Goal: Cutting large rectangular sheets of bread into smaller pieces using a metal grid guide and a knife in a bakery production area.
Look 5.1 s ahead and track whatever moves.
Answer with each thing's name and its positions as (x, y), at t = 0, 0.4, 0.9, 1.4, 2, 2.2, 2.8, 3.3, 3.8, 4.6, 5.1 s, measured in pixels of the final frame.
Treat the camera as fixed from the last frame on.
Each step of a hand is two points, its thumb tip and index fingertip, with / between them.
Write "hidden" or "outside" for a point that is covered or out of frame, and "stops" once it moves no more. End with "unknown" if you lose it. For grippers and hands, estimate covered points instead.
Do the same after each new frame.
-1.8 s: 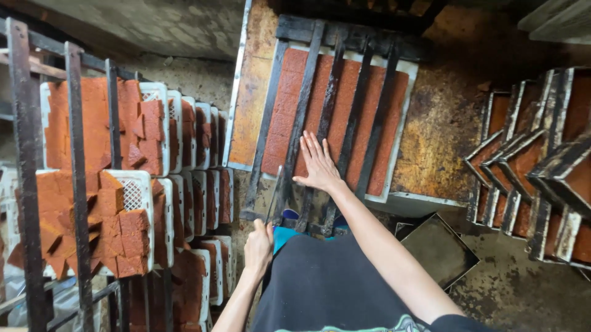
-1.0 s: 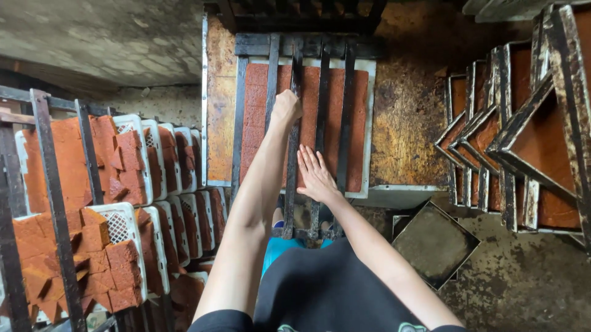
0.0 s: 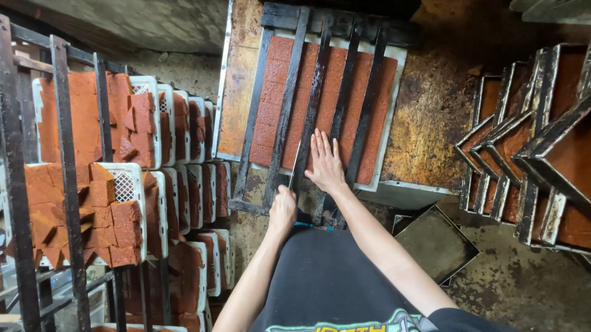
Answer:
long knife: (294, 169) (294, 175) (276, 164) (329, 84) (341, 85) (335, 112) (310, 207) (310, 201) (361, 85) (362, 108) (338, 189)
left hand: (291, 192)/(287, 193) (286, 203)/(283, 199) (280, 192)/(278, 194) (327, 112)/(323, 115) (335, 107)/(326, 98) (331, 134)/(321, 128) (307, 233)/(302, 234) (305, 227)/(301, 231) (351, 114)/(352, 108) (359, 127)/(351, 118) (335, 216)/(328, 210)
right hand: (305, 172)/(311, 135) (305, 172)/(310, 135) (284, 178)/(284, 138) (332, 180)/(337, 140) (334, 180)/(340, 145) (334, 180)/(339, 148) (330, 177)/(336, 144) (331, 178)/(337, 145) (356, 186)/(364, 154) stops

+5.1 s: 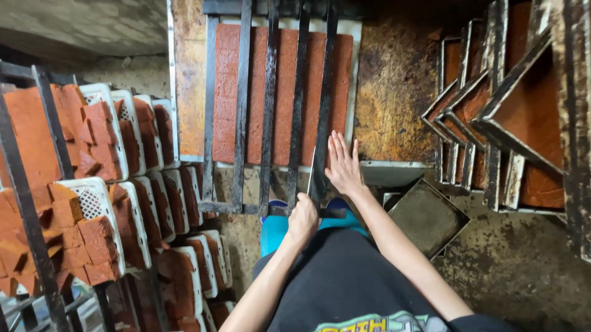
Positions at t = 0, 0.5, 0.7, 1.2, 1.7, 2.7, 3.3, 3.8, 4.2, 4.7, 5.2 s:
long knife: (310, 173) (309, 185) (310, 171) (310, 181) (303, 159) (315, 125) (230, 170) (187, 162) (33, 170) (98, 152) (173, 116)
black metal grid guide: (269, 103) (269, 103) (269, 103) (269, 103) (269, 103) (269, 103) (269, 103) (269, 103) (266, 104) (258, 32) outside
left hand: (309, 201)/(303, 197) (308, 212)/(305, 212) (308, 202)/(307, 202) (304, 210)/(303, 209) (303, 201)/(293, 182) (313, 151)/(310, 142) (238, 203)/(238, 206) (199, 194)/(197, 197) (65, 199)/(66, 209) (126, 181)/(119, 180) (182, 149)/(178, 152)
right hand: (324, 169)/(328, 137) (324, 169)/(327, 137) (324, 168)/(326, 137) (324, 167)/(326, 137) (325, 167)/(327, 136) (326, 168)/(329, 136) (302, 169)/(298, 133) (280, 220)/(242, 190) (261, 233)/(238, 225) unknown

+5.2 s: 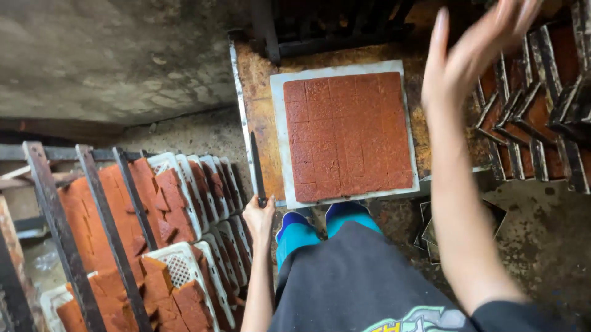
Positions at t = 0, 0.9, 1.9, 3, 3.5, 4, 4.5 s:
long knife: (258, 170) (279, 104) (407, 176) (400, 180) (393, 182) (375, 199) (376, 190)
reddish-brown bread sheet: (347, 136) (354, 138) (356, 118) stops
white cutting board: (344, 135) (355, 133) (355, 116) stops
left hand: (270, 198)/(266, 202) (293, 126)/(289, 133) (392, 194)/(380, 194) (382, 200)/(372, 197) (380, 199)/(370, 200) (361, 212)/(351, 214) (360, 210)/(348, 210)
right hand: (441, 50)/(491, 24) (421, 198)/(418, 197) (424, 173)/(439, 174) (418, 169)/(428, 171) stops

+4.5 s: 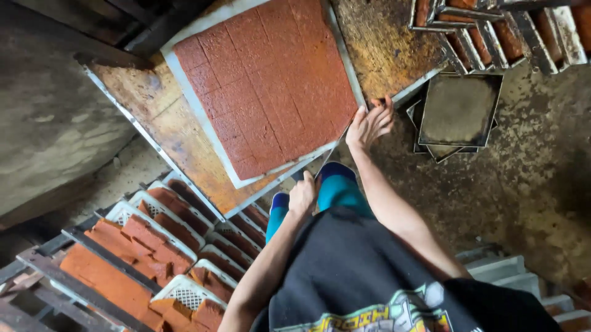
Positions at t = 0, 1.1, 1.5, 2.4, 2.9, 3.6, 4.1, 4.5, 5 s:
long knife: (331, 152) (348, 107) (350, 107) (335, 118) (330, 132) (318, 156) (316, 156) (311, 158) (321, 106)
left hand: (322, 181)/(311, 186) (347, 123)/(332, 127) (343, 124)/(330, 114) (327, 147)/(316, 153) (320, 158)/(310, 165) (309, 177)/(299, 182) (303, 184)/(294, 191) (300, 185)/(291, 191) (314, 137)/(305, 140)
right hand: (363, 109)/(373, 105) (346, 116)/(354, 97) (349, 111)/(356, 93) (346, 118)/(353, 96) (342, 123)/(346, 99) (337, 121)/(345, 99) (335, 121)/(344, 99) (336, 119)/(345, 98) (335, 115)/(346, 91)

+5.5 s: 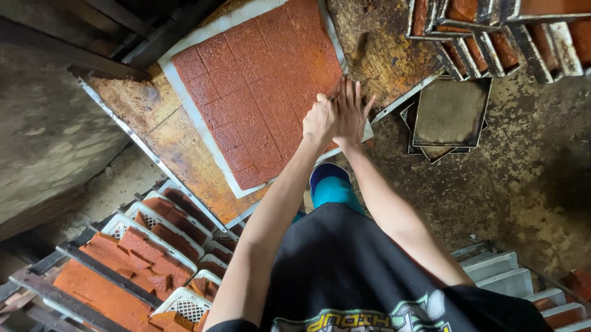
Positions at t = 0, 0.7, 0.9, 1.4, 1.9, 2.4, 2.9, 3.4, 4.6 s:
long knife: (338, 83) (341, 87) (332, 101) (333, 105) (313, 133) (310, 139) (295, 159) (284, 185) (240, 161)
left hand: (331, 103)/(322, 105) (320, 121)/(312, 112) (313, 132)/(306, 123) (314, 133)/(306, 124) (302, 163)/(294, 169) (296, 173)/(290, 177) (284, 193)/(276, 197) (277, 211)/(267, 215) (253, 191)/(232, 189)
right hand: (335, 103)/(341, 79) (336, 101)/(343, 79) (337, 104)/(343, 80) (331, 112)/(339, 88) (327, 114)/(334, 89) (313, 144)/(320, 122) (310, 142)/(317, 121) (309, 143)/(315, 121) (274, 182)/(282, 145)

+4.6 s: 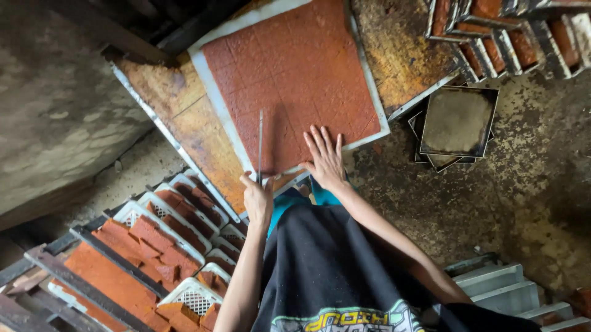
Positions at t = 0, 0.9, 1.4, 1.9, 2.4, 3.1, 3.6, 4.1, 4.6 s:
long knife: (260, 148) (354, 43) (356, 50) (349, 62) (346, 70) (333, 93) (322, 110) (310, 135) (308, 136)
left hand: (271, 178)/(251, 175) (350, 70)/(335, 75) (340, 88)/(326, 79) (334, 99)/(320, 89) (325, 104)/(317, 93) (314, 133)/(305, 127) (304, 149)/(299, 151) (293, 164)/(290, 164) (289, 169)/(288, 169)
right hand: (294, 168)/(303, 132) (346, 71)/(352, 50) (349, 69)/(356, 49) (351, 71)/(357, 47) (345, 70)/(356, 47) (335, 90)/(345, 65) (327, 106)/(335, 81) (317, 124)/(326, 101) (307, 144)/(317, 123)

